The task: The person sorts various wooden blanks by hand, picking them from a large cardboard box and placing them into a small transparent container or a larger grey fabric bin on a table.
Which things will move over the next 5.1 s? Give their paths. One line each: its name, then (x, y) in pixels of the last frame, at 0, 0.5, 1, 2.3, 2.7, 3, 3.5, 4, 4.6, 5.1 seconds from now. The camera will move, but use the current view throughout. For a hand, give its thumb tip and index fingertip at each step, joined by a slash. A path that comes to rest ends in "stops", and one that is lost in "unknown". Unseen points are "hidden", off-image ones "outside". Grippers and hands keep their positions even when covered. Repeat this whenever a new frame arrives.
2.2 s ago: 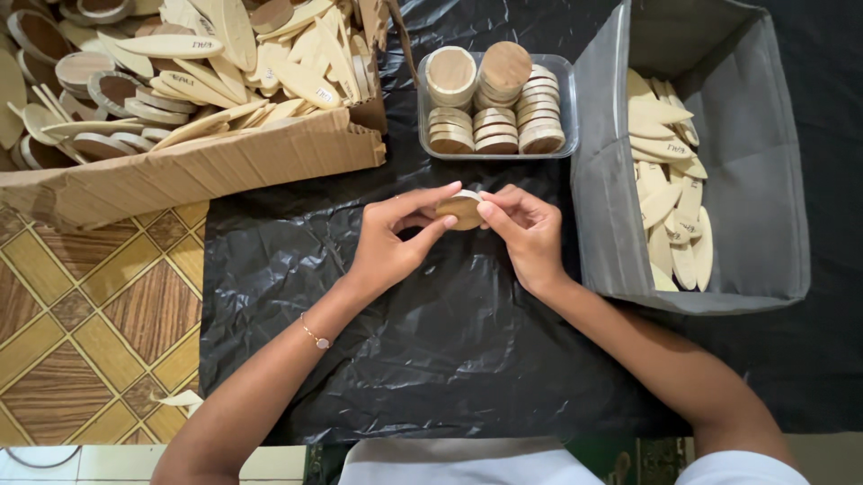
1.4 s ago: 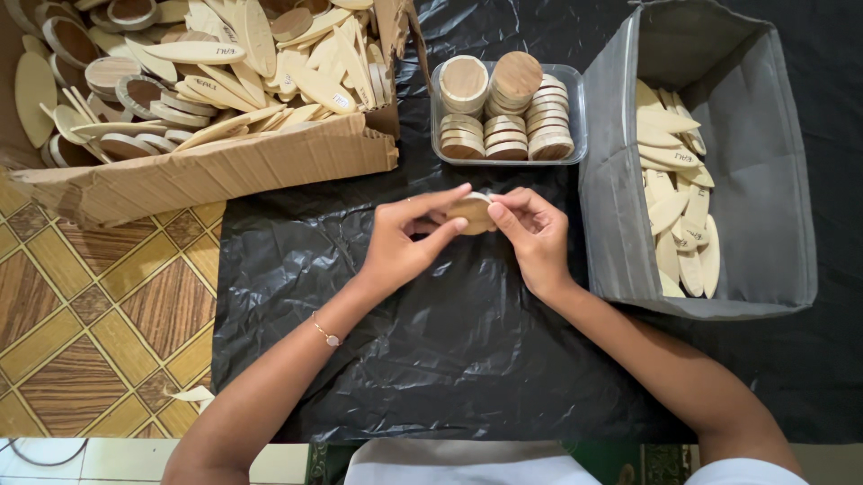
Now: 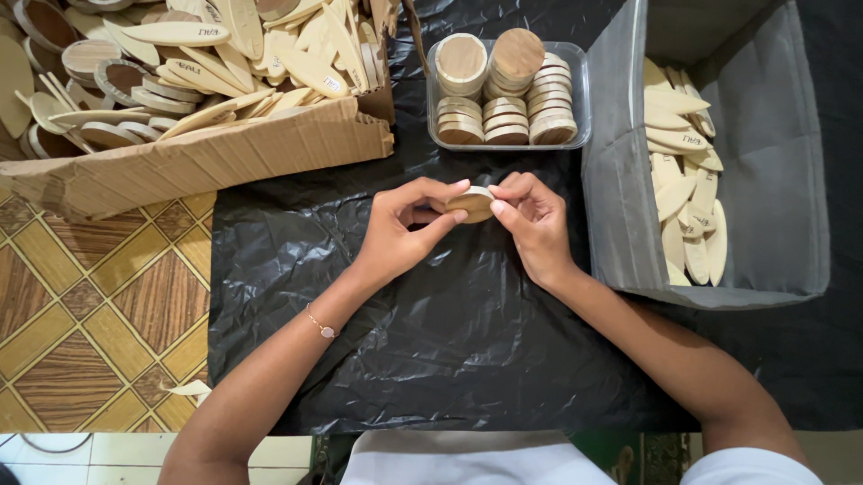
round wooden disc with brown face: (469, 205) (472, 210) (473, 208) (557, 14) (532, 41) (532, 43) (531, 50) (519, 48) stops
left hand: (468, 214)/(464, 187) (470, 218)/(472, 191) (466, 215)/(467, 176) outside (522, 9)/(531, 22) (537, 35)/(537, 4) (519, 79)/(543, 40) (484, 27)/(502, 25) (196, 55)/(188, 27) (225, 73)/(220, 48)
right hand: (492, 201)/(495, 196) (490, 207)/(500, 204) (497, 206)/(498, 199) (511, 189)/(498, 195) (511, 192)/(498, 196) (509, 192)/(497, 194) (508, 193)/(496, 193) (498, 200)/(496, 197) (491, 201)/(490, 200) (490, 201)/(488, 201)

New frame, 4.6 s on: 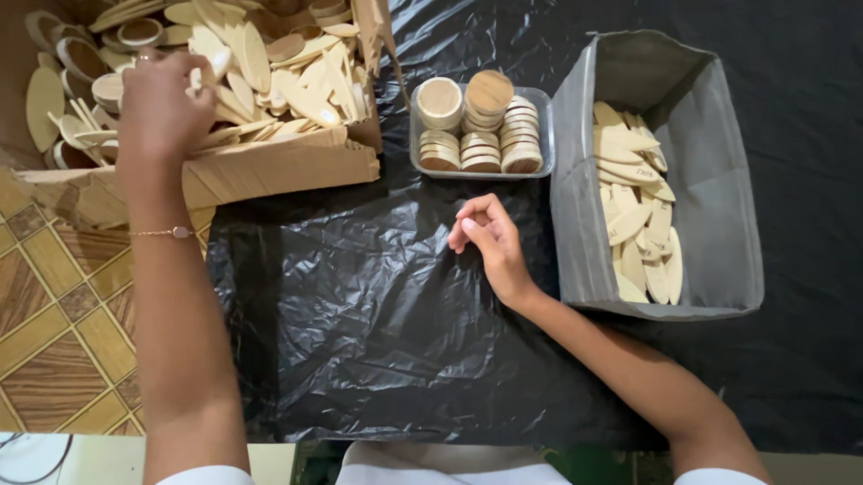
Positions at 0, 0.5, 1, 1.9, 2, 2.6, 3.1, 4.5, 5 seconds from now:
pale surfboard-shaped wooden blank: (205, 67) hidden hidden (447, 216) (449, 214) (459, 227) (466, 231) (618, 180) (636, 232)
left hand: (209, 87)/(204, 64) (233, 102)/(230, 82) (240, 106)/(253, 102) (424, 230)/(434, 217) (430, 230)/(433, 199) (426, 224)/(441, 208) (436, 237)/(444, 221) (396, 201)/(434, 223) (433, 236)/(434, 238)
right hand: (464, 221)/(464, 221) (464, 220)/(462, 221) (463, 222)/(462, 221) (468, 219)/(461, 205) (471, 214)/(464, 200) (488, 203)/(457, 207) (452, 229)/(455, 214) (559, 208)/(527, 210) (437, 247)/(437, 248)

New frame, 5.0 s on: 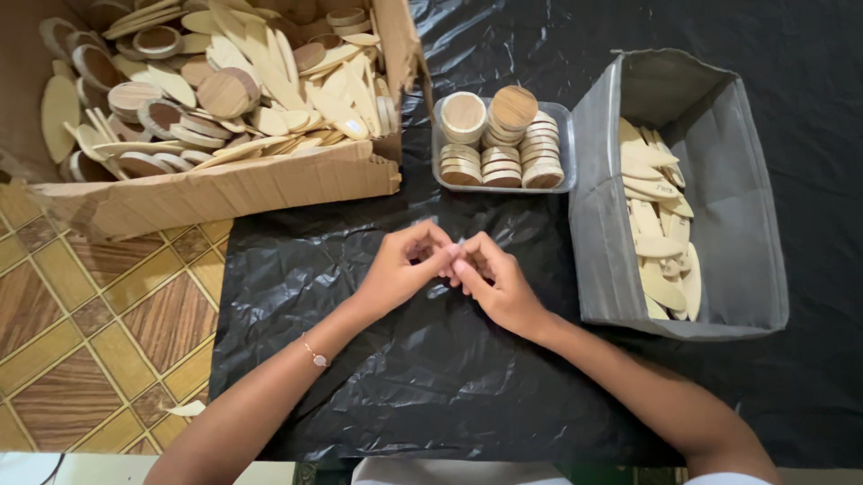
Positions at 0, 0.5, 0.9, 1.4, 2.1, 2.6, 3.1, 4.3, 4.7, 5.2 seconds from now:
pale surfboard-shaped wooden blank: (243, 150) (250, 146) (256, 143) (421, 224) (486, 228) (488, 238) (483, 247) (452, 219) (685, 193) (659, 221)
left hand: (457, 249)/(458, 251) (295, 146)/(286, 122) (250, 165)/(243, 175) (418, 230)/(441, 228) (458, 250)/(455, 218) (460, 256)/(451, 268) (457, 245)/(444, 271) (402, 199)/(414, 246) (411, 207)/(427, 247) (458, 245)/(449, 254)
right hand: (460, 260)/(459, 261) (450, 273)/(454, 277) (451, 273)/(457, 279) (471, 254)/(452, 269) (489, 234)/(489, 228) (470, 247)/(474, 250) (491, 236)/(479, 269) (482, 251)/(475, 283) (626, 202)/(600, 196) (454, 266)/(457, 272)

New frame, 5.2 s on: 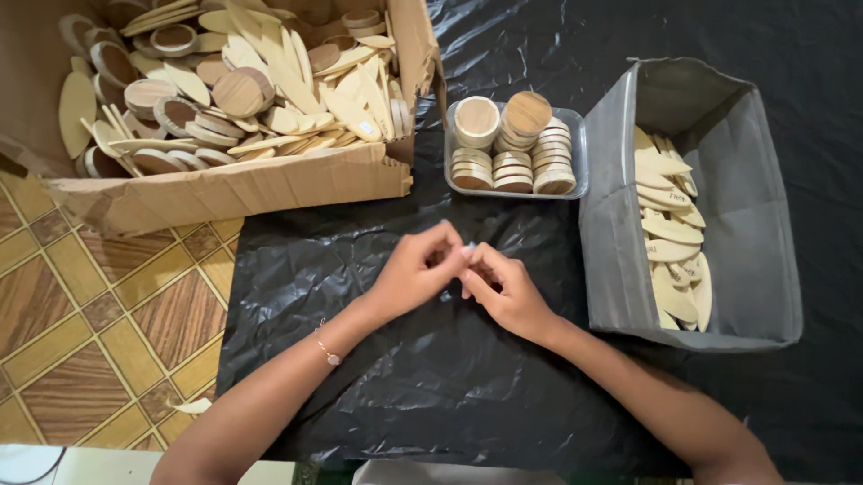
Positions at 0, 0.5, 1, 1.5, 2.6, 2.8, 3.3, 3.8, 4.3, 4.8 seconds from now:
pale surfboard-shaped wooden blank: (270, 143) (271, 138) (272, 134) (441, 221) (480, 251) (481, 251) (480, 253) (462, 264) (465, 259) (445, 248)
left hand: (468, 248)/(458, 258) (312, 133)/(298, 130) (253, 124)/(254, 143) (404, 234)/(421, 208) (450, 264)/(463, 244) (455, 263)/(464, 246) (459, 266)/(465, 254) (474, 275)/(462, 284) (465, 259)/(454, 285) (433, 214)/(418, 271)
right hand: (462, 270)/(466, 276) (458, 277)/(462, 285) (458, 278)/(462, 285) (477, 267)/(466, 252) (491, 241)/(470, 233) (471, 257)/(466, 234) (514, 231)/(467, 242) (479, 250)/(463, 245) (492, 239)/(473, 239) (471, 261)/(474, 287)

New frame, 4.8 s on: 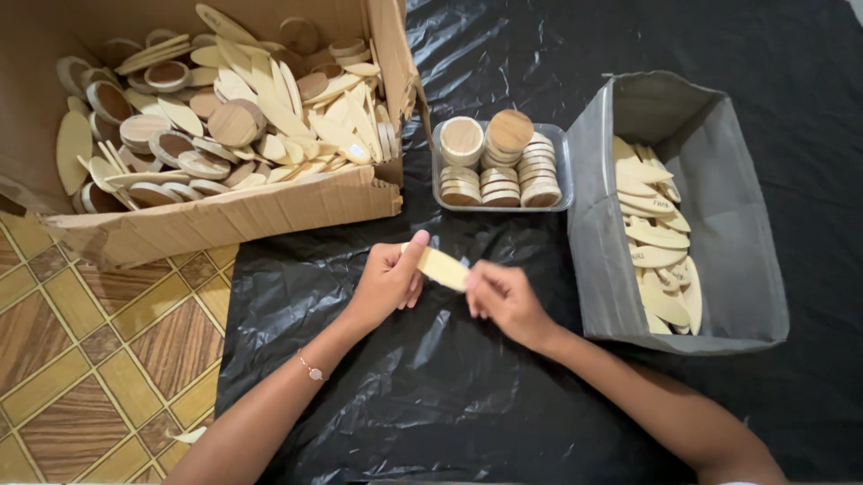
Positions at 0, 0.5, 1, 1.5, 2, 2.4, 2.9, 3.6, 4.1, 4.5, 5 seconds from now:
pale surfboard-shaped wooden blank: (440, 267) (437, 285) (652, 206) (663, 236) stops
round wooden disc with pale rim: (233, 124) (233, 124) (233, 124) (233, 124) (233, 124) (242, 122) (257, 140) (473, 267) (470, 266) (469, 265) (468, 255)
left hand: (425, 234)/(413, 292) (431, 238)/(415, 292) (419, 230)/(414, 286) (436, 242)/(431, 281) (452, 263)/(446, 268) (269, 143)/(246, 89) (305, 166)/(273, 116) (481, 282)/(488, 243) (457, 255)/(470, 245) (457, 256)/(464, 242) (465, 272)/(458, 241)
right hand: (466, 279)/(469, 304) (447, 321)/(459, 352) (630, 236)/(585, 271) (494, 260)/(488, 264) (458, 293)/(455, 292) (457, 294)/(451, 293) (458, 295)/(452, 295) (477, 266)/(469, 268) (485, 261)/(466, 256) (489, 258)/(478, 251) (474, 273)/(477, 242)

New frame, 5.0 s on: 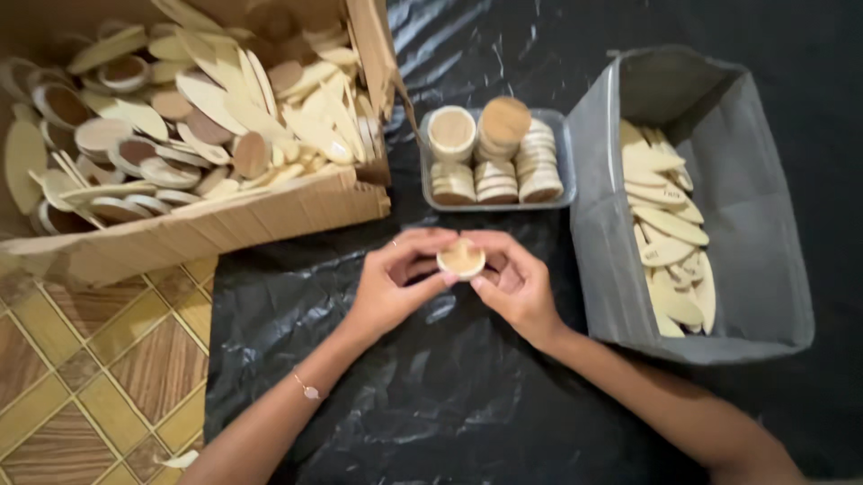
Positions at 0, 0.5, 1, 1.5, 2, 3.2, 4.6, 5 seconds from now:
round wooden disc with pale rim: (461, 257) (459, 254) (456, 260) (459, 268) (456, 265) (529, 125) (522, 122) (520, 122)
left hand: (458, 277)/(449, 243) (459, 280)/(447, 229) (462, 283)/(451, 232) (462, 285)/(456, 238) (458, 271)/(452, 233) (516, 140)/(524, 140) (486, 142)/(529, 125) (496, 152)/(525, 128)
right hand: (468, 276)/(470, 242) (474, 269)/(471, 226) (475, 266)/(470, 233) (480, 260)/(475, 245) (463, 275)/(469, 240) (497, 255)/(473, 261) (497, 258)/(473, 271) (495, 259)/(472, 273)

